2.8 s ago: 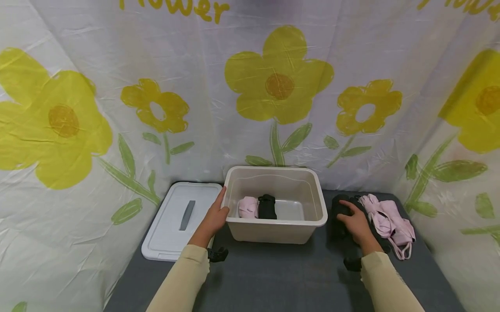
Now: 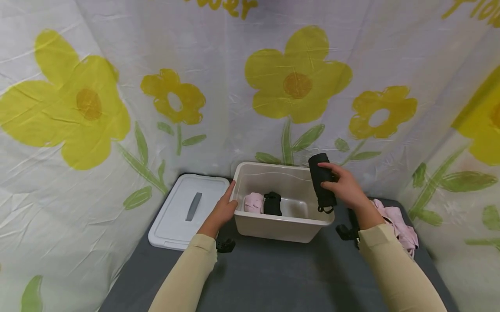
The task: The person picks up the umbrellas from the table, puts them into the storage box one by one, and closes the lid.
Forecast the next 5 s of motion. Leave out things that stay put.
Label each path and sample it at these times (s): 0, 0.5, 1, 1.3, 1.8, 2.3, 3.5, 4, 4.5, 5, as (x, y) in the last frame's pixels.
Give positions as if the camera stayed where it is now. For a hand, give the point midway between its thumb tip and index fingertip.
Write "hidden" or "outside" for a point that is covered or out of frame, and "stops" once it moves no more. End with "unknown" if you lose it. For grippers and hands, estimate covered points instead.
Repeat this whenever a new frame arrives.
black folded umbrella in sleeve: (323, 181) (313, 183) (308, 189) (305, 193) (304, 199) (299, 202) (290, 209) stops
right hand: (315, 173) (303, 175) (296, 181) (293, 185) (292, 191) (288, 196) (287, 194) (289, 191) (293, 191) (299, 189)

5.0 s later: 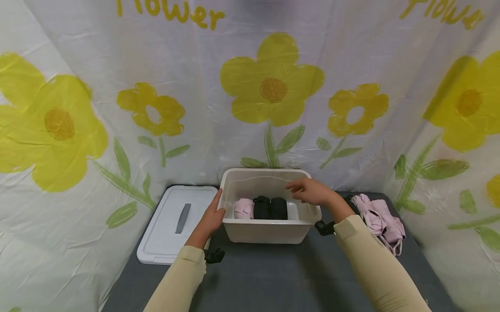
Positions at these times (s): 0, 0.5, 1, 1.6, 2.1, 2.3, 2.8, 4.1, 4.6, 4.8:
right hand: (284, 191) (294, 191) (303, 191) (316, 191) (327, 195) (329, 199) (335, 206) (338, 215) stops

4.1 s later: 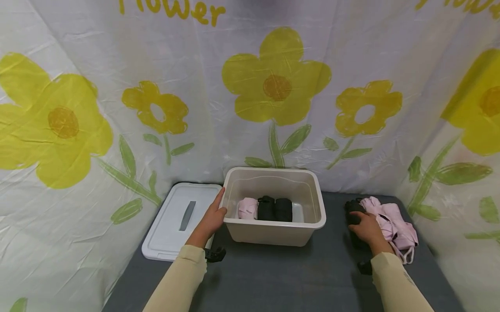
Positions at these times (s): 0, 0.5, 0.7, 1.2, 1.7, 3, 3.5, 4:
black folded umbrella: (359, 227) (359, 227) (359, 227) (357, 227) (356, 229) (352, 227) (345, 216) (336, 207)
right hand: (346, 219) (345, 219) (343, 220) (342, 224) (342, 228) (338, 213) (332, 201) (327, 193)

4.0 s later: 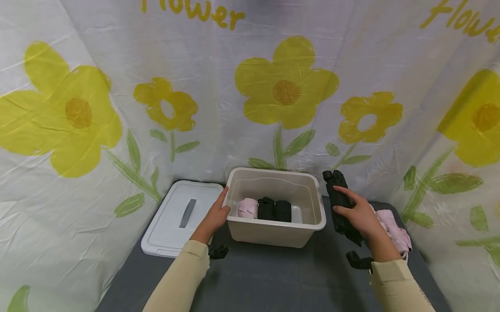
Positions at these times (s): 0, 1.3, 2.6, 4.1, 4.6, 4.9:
black folded umbrella: (342, 207) (311, 186) (288, 192) (291, 209) stops
right hand: (329, 195) (296, 178) (273, 190) (283, 199) (285, 201) (287, 202)

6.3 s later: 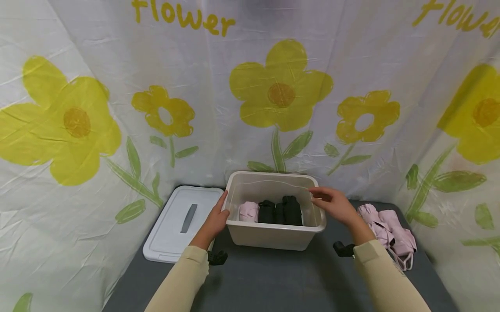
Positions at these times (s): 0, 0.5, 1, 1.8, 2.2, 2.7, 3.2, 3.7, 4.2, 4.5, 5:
pink folded umbrella without sleeve: (377, 224) (377, 224) (377, 224) (377, 224) (377, 224) (377, 224) (371, 224) (370, 229) (363, 230) (359, 227) (351, 220)
right hand: (306, 195) (319, 195) (331, 198) (349, 209) (354, 214) (356, 218) (359, 220) (358, 227) (351, 226) (349, 221) (342, 214)

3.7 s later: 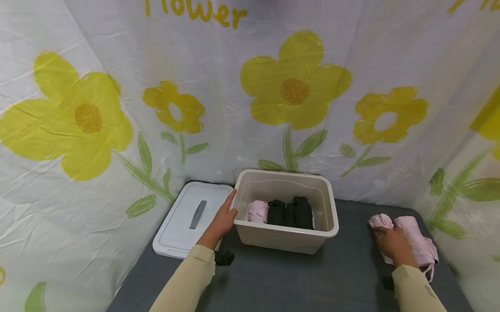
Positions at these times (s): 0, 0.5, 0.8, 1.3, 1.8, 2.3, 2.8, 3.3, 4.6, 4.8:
pink folded umbrella without sleeve: (387, 237) (379, 237) (374, 234) (366, 227) (354, 212) (342, 194) (327, 177) (306, 170) (291, 195) (292, 198)
right hand: (373, 233) (366, 232) (363, 226) (356, 219) (347, 205) (335, 188) (320, 172) (298, 168) (281, 193) (282, 195)

